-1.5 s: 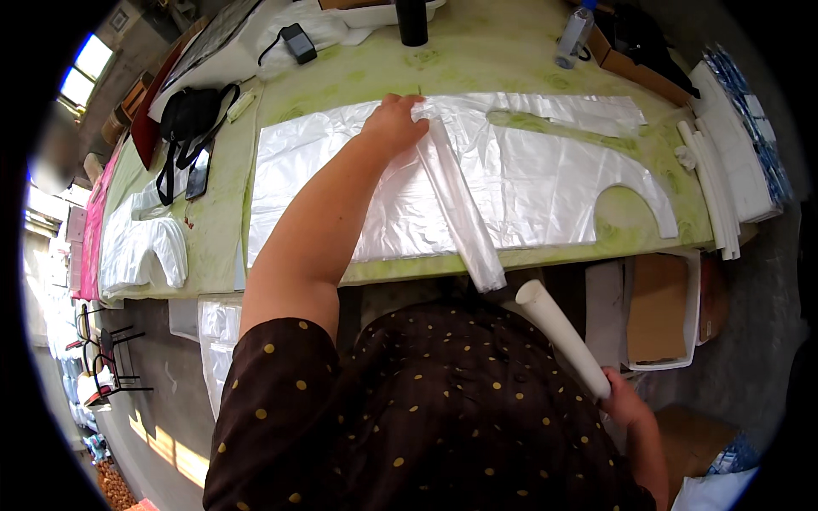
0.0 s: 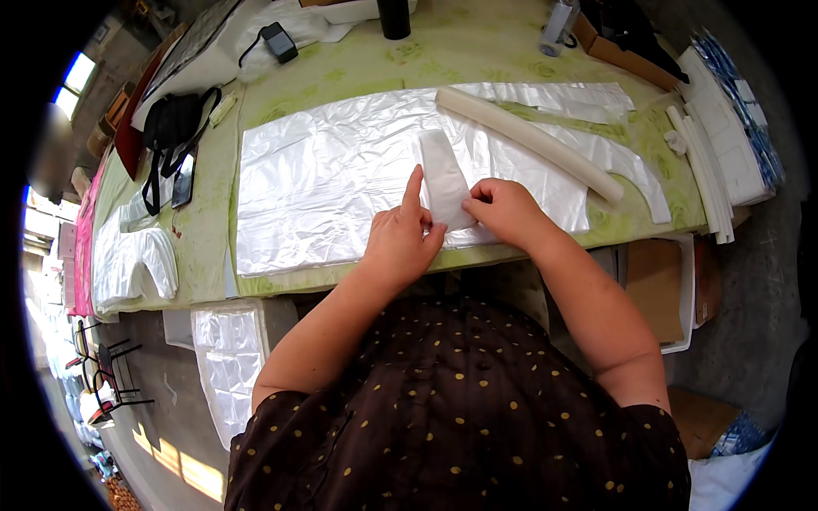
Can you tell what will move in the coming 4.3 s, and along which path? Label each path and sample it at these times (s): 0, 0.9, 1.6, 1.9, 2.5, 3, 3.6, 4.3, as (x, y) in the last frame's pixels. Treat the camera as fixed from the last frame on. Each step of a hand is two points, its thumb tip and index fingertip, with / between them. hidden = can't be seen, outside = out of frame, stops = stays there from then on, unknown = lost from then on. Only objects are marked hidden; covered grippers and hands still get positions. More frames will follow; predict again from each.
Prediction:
translucent white folded plastic bag: (445, 183) (460, 252) (459, 232) (463, 219) (470, 209) (438, 259) (434, 291) (221, 244)
left hand: (444, 229)/(413, 170) (440, 274)/(458, 230) (438, 238)/(442, 219) (443, 234)/(432, 176) (463, 237)/(466, 193) (426, 277)/(435, 275) (401, 281)/(407, 268) (208, 244)/(210, 233)
right hand: (466, 207)/(470, 206) (480, 273)/(479, 249) (481, 251)/(484, 237) (479, 237)/(487, 232) (479, 222)/(483, 185) (461, 269)/(453, 236) (454, 276)/(454, 257) (487, 247)/(485, 232)

